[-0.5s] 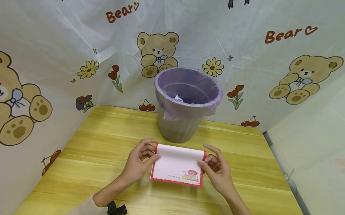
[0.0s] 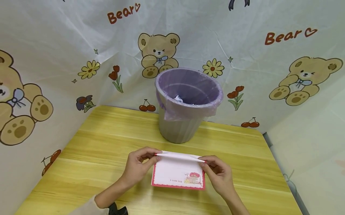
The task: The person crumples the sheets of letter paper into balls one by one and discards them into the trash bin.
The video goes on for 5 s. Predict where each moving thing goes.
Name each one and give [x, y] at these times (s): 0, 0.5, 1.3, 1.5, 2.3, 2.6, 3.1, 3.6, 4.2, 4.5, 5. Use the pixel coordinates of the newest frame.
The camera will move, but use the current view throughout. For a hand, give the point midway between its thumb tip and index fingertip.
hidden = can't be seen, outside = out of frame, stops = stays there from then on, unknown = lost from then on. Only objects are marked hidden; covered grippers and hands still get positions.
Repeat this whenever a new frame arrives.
pink letter paper with red border: [180, 169] [182, 170] [175, 173] [174, 172] [173, 170] [173, 170] [172, 175] [181, 170] [178, 175] [177, 173] [175, 164]
left hand: [162, 157] [163, 159] [171, 163] [170, 162] [172, 160] [172, 159] [173, 163] [177, 173] [175, 171] [174, 168] [169, 160]
right hand: [204, 163] [205, 164] [192, 164] [188, 163] [181, 171] [179, 172] [182, 170] [188, 167] [181, 172] [179, 169] [179, 169]

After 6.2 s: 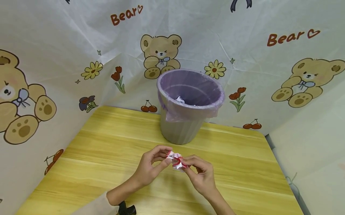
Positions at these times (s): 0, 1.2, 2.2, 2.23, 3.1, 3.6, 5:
pink letter paper with red border: [177, 161] [178, 166] [180, 166] [180, 166] [177, 161] [171, 169] [174, 163]
left hand: [173, 156] [176, 165] [179, 170] [179, 170] [175, 164] [170, 168] [175, 165]
right hand: [183, 166] [182, 167] [190, 169] [190, 169] [186, 168] [181, 176] [180, 168]

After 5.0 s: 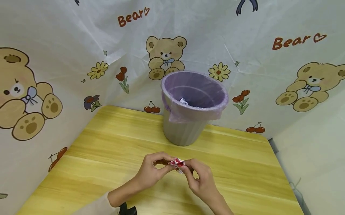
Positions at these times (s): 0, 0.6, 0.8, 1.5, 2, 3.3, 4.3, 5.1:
pink letter paper with red border: [177, 164] [176, 165] [175, 168] [174, 167] [174, 168] [173, 171] [169, 176] [161, 152]
left hand: [178, 166] [174, 166] [177, 171] [178, 169] [178, 171] [174, 174] [170, 180] [162, 154]
right hand: [182, 169] [182, 172] [182, 173] [183, 173] [183, 173] [225, 107] [224, 90] [224, 90]

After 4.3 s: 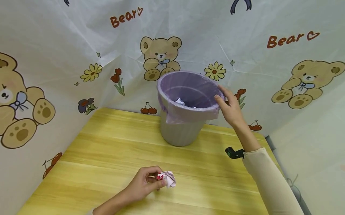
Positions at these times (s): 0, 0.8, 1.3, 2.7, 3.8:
pink letter paper with red border: [167, 179] [158, 154] [159, 131] [185, 83] hidden
left hand: [168, 182] [159, 156] [160, 134] [188, 84] [186, 83]

